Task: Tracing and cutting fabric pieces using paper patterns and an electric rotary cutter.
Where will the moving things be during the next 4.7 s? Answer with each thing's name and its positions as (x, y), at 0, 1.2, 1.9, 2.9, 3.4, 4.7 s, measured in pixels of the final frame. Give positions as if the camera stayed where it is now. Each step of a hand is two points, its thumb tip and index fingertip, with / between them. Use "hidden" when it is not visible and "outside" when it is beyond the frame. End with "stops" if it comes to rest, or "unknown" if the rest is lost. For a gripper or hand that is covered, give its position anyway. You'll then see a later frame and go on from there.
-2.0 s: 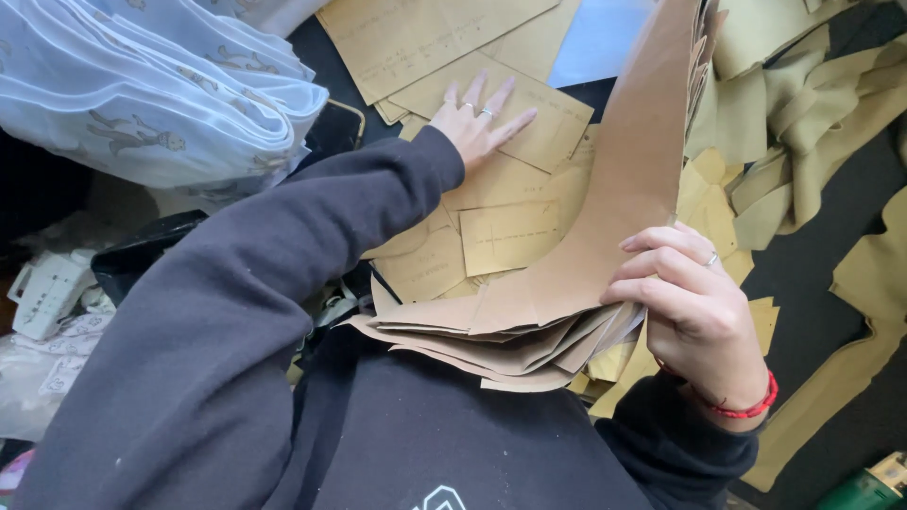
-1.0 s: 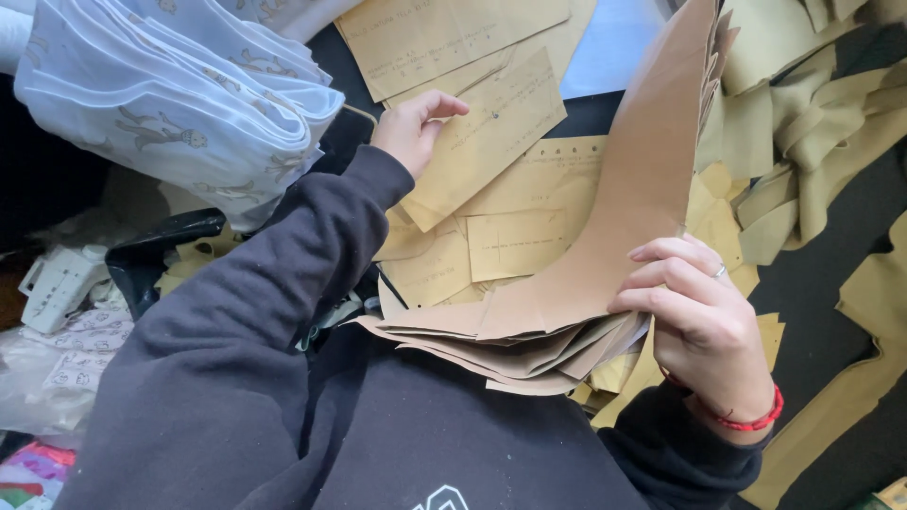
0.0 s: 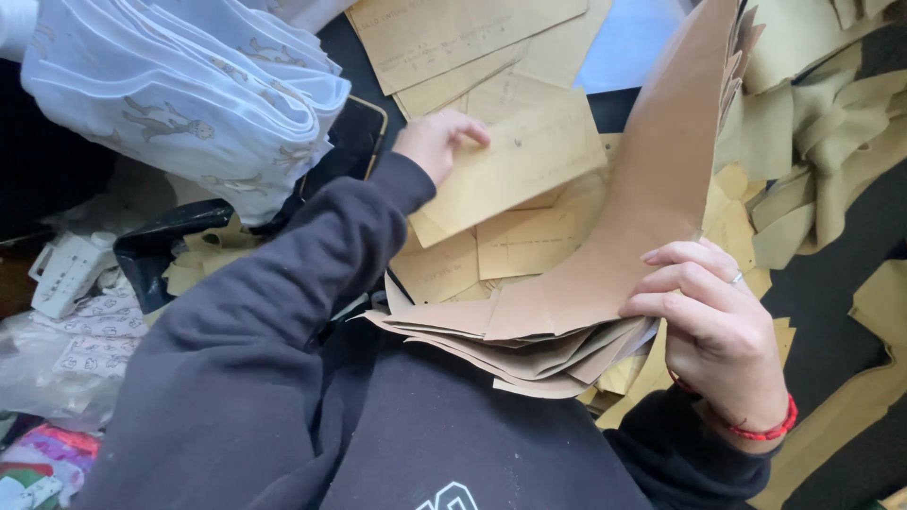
stack of large brown paper patterns: (626, 248) (623, 244) (629, 235) (617, 232) (628, 234) (608, 230)
yellow paper pattern with bold black lettering: hidden (450, 33) (496, 202) (491, 215) stops
bunch of long yellow paper patterns: (560, 54) (560, 54) (560, 54) (589, 24) (599, 17) (551, 25)
left hand: (453, 133)/(479, 134) (480, 184)/(476, 137) (503, 280)/(502, 269) (550, 85)/(552, 58) (565, 26)/(549, 26) (471, 63)/(456, 25)
right hand: (665, 318)/(633, 303) (646, 317)/(625, 302) (661, 317)/(632, 301) (650, 314)/(616, 302) (658, 312)/(626, 303) (641, 310)/(609, 299)

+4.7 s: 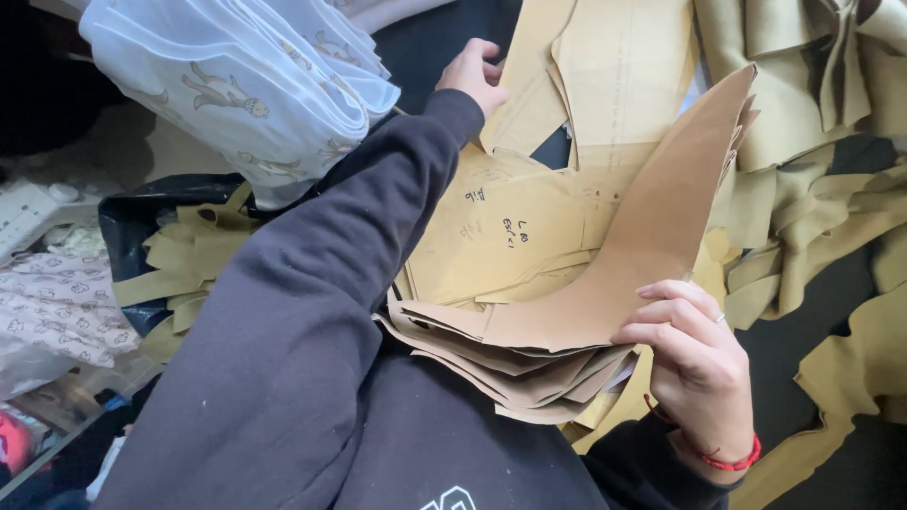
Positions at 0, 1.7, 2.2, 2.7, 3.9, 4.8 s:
stack of large brown paper patterns: (632, 266) (670, 296) (678, 298) (675, 310) stops
bunch of long yellow paper patterns: (595, 71) (576, 85) (553, 50) (562, 84) (543, 74) (543, 74)
yellow paper pattern with a row of marks: (598, 195) (598, 195) (598, 195) (598, 195) (592, 202) (582, 131)
left hand: (504, 90)/(495, 52) (562, 16)/(550, 22) (601, 68)/(637, 28) (501, 39)/(502, 12) (530, 187)/(551, 168) (535, 129)/(525, 103)
right hand: (653, 346)/(628, 331) (705, 377)/(681, 363) (713, 384)/(688, 366) (712, 392)/(685, 377) (723, 406)/(697, 383) (719, 403)/(694, 382)

